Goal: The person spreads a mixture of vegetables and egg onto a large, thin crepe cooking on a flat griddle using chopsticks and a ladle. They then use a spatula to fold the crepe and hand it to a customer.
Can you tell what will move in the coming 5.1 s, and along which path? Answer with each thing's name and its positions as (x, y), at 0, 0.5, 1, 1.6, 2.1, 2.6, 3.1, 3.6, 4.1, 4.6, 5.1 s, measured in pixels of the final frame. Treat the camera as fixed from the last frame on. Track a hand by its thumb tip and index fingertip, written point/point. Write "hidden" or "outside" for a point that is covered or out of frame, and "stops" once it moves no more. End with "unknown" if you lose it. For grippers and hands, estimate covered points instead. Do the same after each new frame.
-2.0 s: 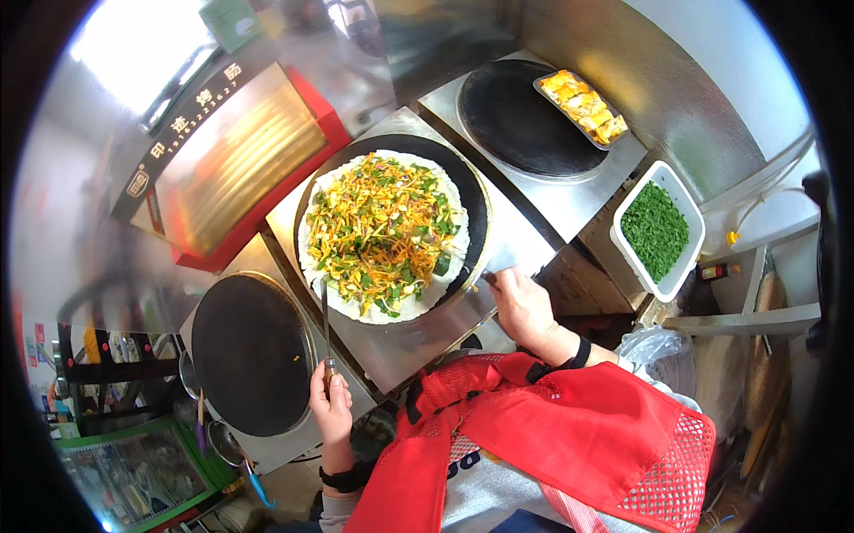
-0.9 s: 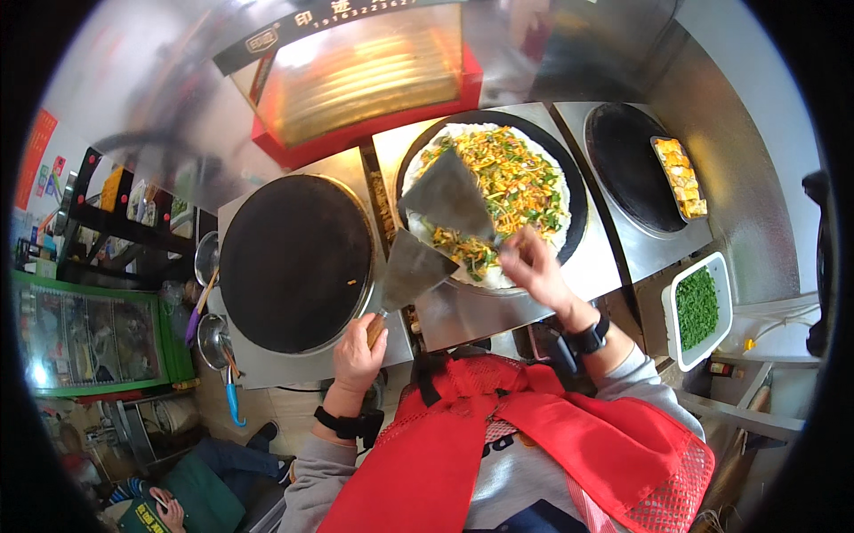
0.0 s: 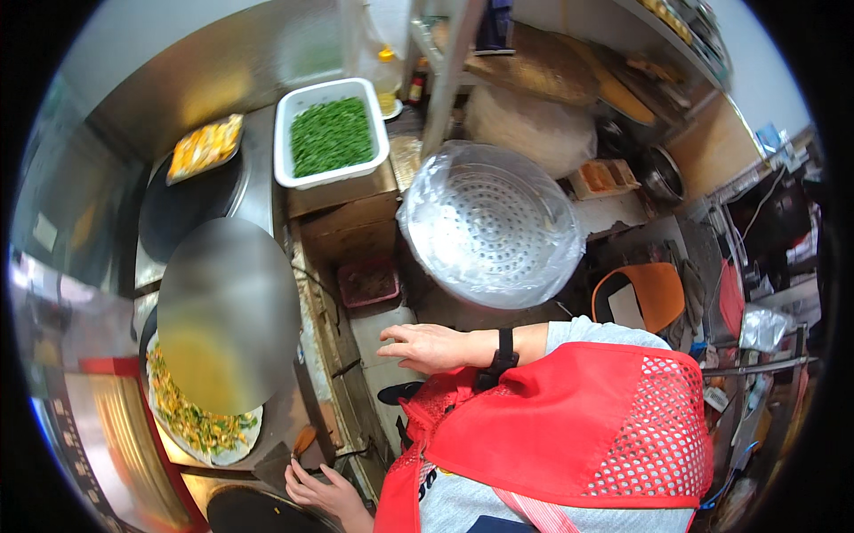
metal spatula with wooden handle: (278, 470) hidden hidden hidden hidden hidden hidden hidden (361, 507) (361, 507) hidden
round perforated metal tray in plastic wrap: (490, 227) (489, 226) (494, 222) (474, 234) (480, 230) (473, 250) (488, 256) (491, 257) (491, 257) (491, 257) hidden
three-compartment seasoning box: (603, 177) (603, 177) (603, 177) (603, 175) (619, 174) (618, 190) (643, 187) (643, 187) hidden hidden hidden
left hand: (322, 470)/(293, 463) (459, 338)/(435, 321) (456, 320)/(425, 302) (458, 328)/(462, 324) (463, 322)/(457, 314) (429, 336)/(421, 331) (436, 357)/(419, 348) (427, 424)/(413, 438) (516, 447)/(511, 471) (551, 475)/(567, 492) (626, 432)/(645, 425)
right hand: (405, 365)/(383, 353) (560, 239)/(558, 231) (566, 256)/(565, 236) (609, 196)/(605, 198) (629, 188)/(628, 191) (622, 190)/(620, 189) (585, 235)/(584, 223) (603, 241)/(605, 232) (571, 226)/(566, 226) (524, 329)/(524, 326) (514, 468)/(510, 467)

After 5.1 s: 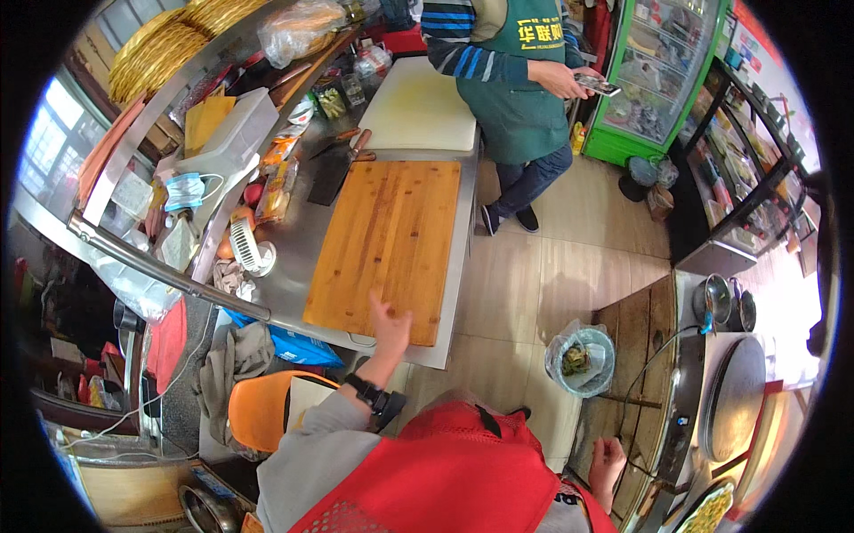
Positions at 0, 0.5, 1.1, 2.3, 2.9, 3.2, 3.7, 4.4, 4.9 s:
left hand: (407, 311)/(371, 289) (563, 349)/(554, 298) (460, 191)/(441, 192) (355, 101)/(357, 107) (351, 124)/(341, 128) (375, 123)/(373, 133) (540, 209)/(524, 221) (581, 211)/(563, 176) (397, 54)/(385, 64)
right hand: (598, 443)/(598, 445) (668, 416)/(683, 421) (614, 393)/(615, 383) (616, 273)/(613, 281) (623, 300)/(614, 307) (604, 309)/(605, 309) (589, 413)/(593, 410) (564, 444)/(565, 444) (615, 391)/(617, 391)

